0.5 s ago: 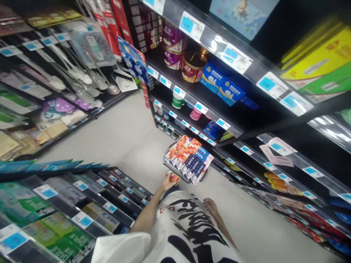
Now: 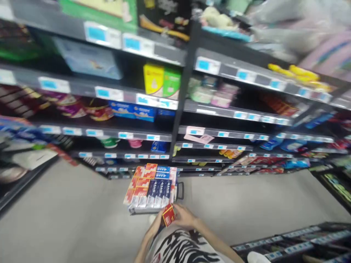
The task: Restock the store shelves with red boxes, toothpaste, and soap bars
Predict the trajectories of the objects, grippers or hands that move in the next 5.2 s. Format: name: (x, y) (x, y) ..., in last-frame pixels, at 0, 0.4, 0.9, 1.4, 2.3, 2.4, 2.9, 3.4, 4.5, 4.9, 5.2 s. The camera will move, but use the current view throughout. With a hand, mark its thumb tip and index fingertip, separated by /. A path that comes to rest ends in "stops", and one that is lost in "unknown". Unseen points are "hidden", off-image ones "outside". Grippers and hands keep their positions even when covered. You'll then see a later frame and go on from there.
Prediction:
red soap box: (168, 215) (207, 211) (237, 207) (257, 176) (276, 165) (276, 164) (278, 164) (275, 164) (271, 166) (273, 167) (280, 161)
right hand: (173, 225)/(170, 207) (205, 220)/(204, 206) (244, 206)/(235, 198) (263, 177)/(255, 173) (281, 169)/(274, 162) (281, 166)/(275, 160) (282, 167)/(277, 163) (281, 164)/(275, 163) (273, 166)/(271, 163) (276, 168)/(272, 165) (283, 167)/(279, 163)

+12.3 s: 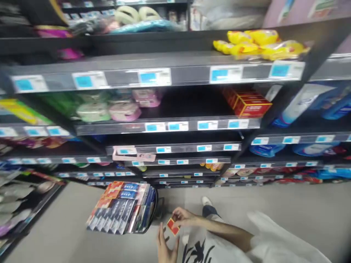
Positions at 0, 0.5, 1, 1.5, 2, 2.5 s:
red soap box: (173, 226) (220, 184) (239, 170) (235, 172) (226, 181) (236, 177)
left hand: (175, 234)/(163, 222) (222, 190)/(210, 182) (235, 171)/(228, 168) (228, 172)/(223, 170) (229, 181)/(234, 187) unknown
right hand: (173, 229)/(173, 215) (221, 173)/(218, 178) (243, 160)/(237, 165) (242, 162)/(234, 166) (238, 190)/(226, 174) (241, 187)/(229, 171)

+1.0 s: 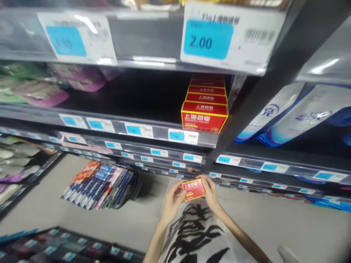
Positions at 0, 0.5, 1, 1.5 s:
red soap box: (194, 189) (184, 192) (174, 198) (184, 199)
left hand: (185, 190)/(185, 181) (175, 190)/(176, 184) (181, 196)/(181, 206) unknown
right hand: (203, 178)/(197, 180) (196, 183)/(189, 182) (178, 216)/(176, 190) (182, 214)/(179, 188)

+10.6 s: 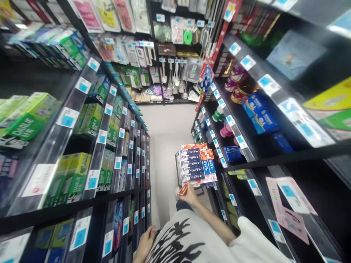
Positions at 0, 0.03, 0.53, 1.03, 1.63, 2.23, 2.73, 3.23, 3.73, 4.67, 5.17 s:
red soap box: (183, 191) (183, 194) (176, 254) outside outside outside outside outside outside outside outside
left hand: (156, 230)/(157, 228) (156, 228)/(157, 226) (176, 262)/(177, 246) outside outside outside outside outside outside outside unknown
right hand: (181, 197)/(185, 182) (180, 202)/(185, 186) outside/(181, 238) outside outside outside outside outside outside outside outside

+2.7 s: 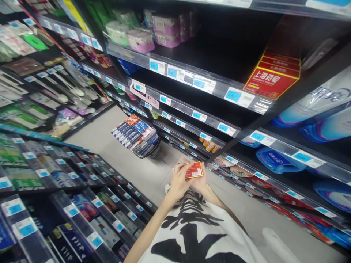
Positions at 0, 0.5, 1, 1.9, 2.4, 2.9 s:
red soap box: (194, 170) (196, 173) (194, 173) (180, 174) (190, 174) (184, 175)
left hand: (193, 175)/(192, 163) (190, 176)/(190, 165) (189, 177)/(190, 164) (182, 181)/(174, 170) (149, 179)/(142, 180) (179, 175)/(180, 169)
right hand: (200, 161)/(183, 160) (204, 163)/(187, 159) (201, 164)/(187, 157) (185, 171)/(183, 167) (194, 163)/(190, 165) (188, 166)/(186, 167)

